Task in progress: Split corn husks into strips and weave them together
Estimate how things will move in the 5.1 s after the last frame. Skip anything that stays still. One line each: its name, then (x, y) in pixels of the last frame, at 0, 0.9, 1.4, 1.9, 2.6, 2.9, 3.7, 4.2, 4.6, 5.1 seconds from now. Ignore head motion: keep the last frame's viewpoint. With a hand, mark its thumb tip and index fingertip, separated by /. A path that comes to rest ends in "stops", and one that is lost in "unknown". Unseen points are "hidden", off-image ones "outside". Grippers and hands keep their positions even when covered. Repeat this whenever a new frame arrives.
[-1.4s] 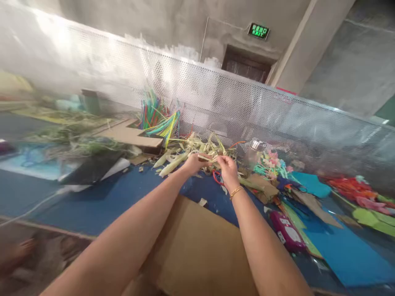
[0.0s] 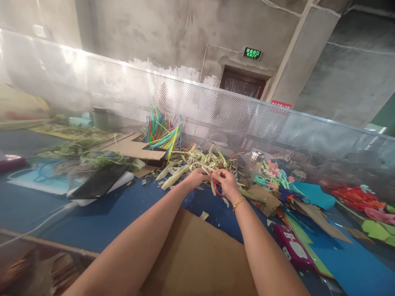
knotted corn husk strips: (210, 178) (213, 179) (212, 180) (214, 180) (217, 180) (217, 183) (221, 191) (207, 166) (194, 158) (194, 156)
left hand: (216, 178)/(215, 179) (216, 178)/(216, 182) (214, 179)/(213, 182) (216, 179)/(216, 181) (216, 183)/(216, 184) (216, 187)/(216, 188) (225, 191)/(224, 193) (212, 166)/(211, 168) (196, 157)/(196, 158) (196, 157)/(195, 157)
right hand: (213, 174)/(213, 174) (215, 173)/(215, 177) (216, 173)/(216, 176) (218, 172)/(218, 177) (229, 169)/(227, 175) (228, 170)/(226, 175) (220, 168)/(220, 175) (228, 174)/(230, 178) (228, 186)/(224, 178) (223, 162)/(220, 161)

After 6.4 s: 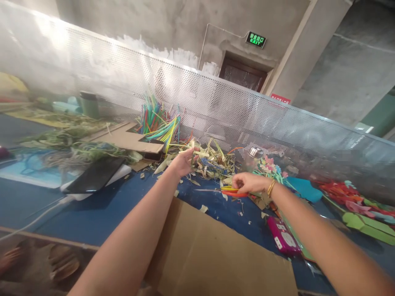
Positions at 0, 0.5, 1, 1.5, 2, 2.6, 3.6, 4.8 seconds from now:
red and yellow scissors: (227, 192) (216, 199) stops
short flat corn husk strip: hidden hidden hidden hidden hidden (213, 167) (235, 166) (218, 175)
knotted corn husk strips: (192, 148) (196, 153) (184, 147) (179, 146) (178, 146) (187, 146) hidden (190, 159)
pile of corn husk scraps: (208, 160) (208, 160) (201, 159) (199, 157) (199, 158) (205, 160) stops
left hand: (195, 150)/(197, 151) (200, 153)/(199, 153) (187, 147)/(187, 148) (182, 148)/(182, 147) (181, 148)/(181, 147) (189, 147)/(190, 148) unknown
right hand: (238, 195)/(237, 191) (223, 196)/(221, 195) (216, 162)/(215, 163) (212, 169)/(206, 165) (213, 157)/(211, 158) (216, 170)/(217, 171) (233, 167)/(235, 166) (227, 171)/(226, 177)

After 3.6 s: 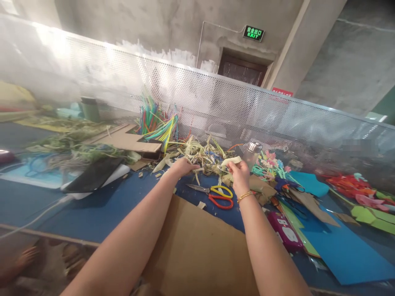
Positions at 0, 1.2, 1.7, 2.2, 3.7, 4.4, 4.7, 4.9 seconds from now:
short flat corn husk strip: (231, 161) (215, 171) (220, 168) (226, 180) (236, 195) stops
pile of corn husk scraps: (206, 156) (206, 156) (206, 156) (206, 156) (199, 158) (200, 157) (199, 161) (201, 162)
right hand: (230, 162)/(232, 161) (224, 166)/(224, 173) (228, 165)/(229, 173) (225, 162)/(225, 166) (210, 163)/(209, 163) (198, 172)/(194, 171) (207, 155)/(203, 156) (200, 151)/(203, 149)

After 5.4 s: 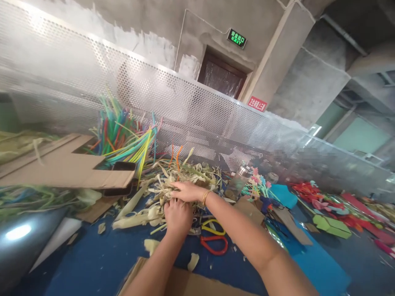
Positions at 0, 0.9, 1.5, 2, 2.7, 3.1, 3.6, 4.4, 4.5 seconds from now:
long pointed corn husk: (132, 221) (132, 221) hidden hidden hidden (193, 165) hidden hidden hidden
pile of corn husk scraps: (182, 186) (184, 182) (187, 180) (192, 178) (191, 176) (191, 175) (190, 176) (196, 177) (196, 177)
left hand: (188, 206)/(185, 202) (179, 189)/(175, 178) (155, 187)/(157, 178) (152, 185)/(157, 179) (151, 185)/(156, 181) (143, 186)/(150, 180) (147, 186)/(152, 180) (163, 186)/(168, 184) (166, 186)/(170, 184)
right hand: (169, 195)/(168, 185) (197, 172)/(196, 169) (171, 203)/(162, 198) (201, 168)/(198, 167) unknown

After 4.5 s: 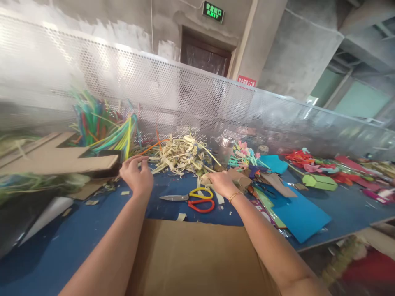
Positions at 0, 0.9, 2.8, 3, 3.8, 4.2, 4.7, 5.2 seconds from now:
long pointed corn husk: hidden (202, 159) hidden (147, 165) (172, 174) (154, 169) (140, 168) (172, 175)
left hand: (144, 160)/(149, 159) (164, 161)/(166, 158) unknown
right hand: (212, 179)/(207, 178) (205, 163)/(203, 161) (211, 171)/(208, 171) (210, 168)/(209, 168) (183, 170)/(178, 172) (204, 165)/(201, 161) (182, 159)/(182, 162) (172, 166)/(177, 166)

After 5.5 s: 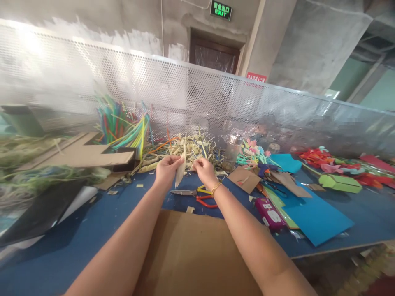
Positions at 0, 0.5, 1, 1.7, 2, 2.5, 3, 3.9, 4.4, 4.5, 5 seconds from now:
red and yellow scissors: (199, 195) (199, 195) (199, 195) (199, 195) (199, 195) (199, 195) (198, 195) (189, 179) (185, 175) (184, 174) (186, 172)
long pointed corn husk: (181, 169) (194, 166) (190, 171) (190, 170) (183, 165) (182, 166) (169, 158) (157, 153) (164, 153) stops
left hand: (186, 159)/(181, 160) (186, 157)/(180, 155) (191, 164)/(187, 166) (192, 163)/(188, 168) (183, 159)/(179, 163) (181, 157)/(179, 161) (163, 154)/(164, 161) (150, 151)/(158, 157) (157, 152)/(165, 158) stops
right hand: (191, 162)/(193, 164) (197, 162)/(196, 162) (192, 164)/(193, 163) (191, 164)/(191, 165) (190, 166)/(192, 167) (188, 170)/(190, 172) (203, 199)/(198, 189) (179, 180)/(181, 177) unknown

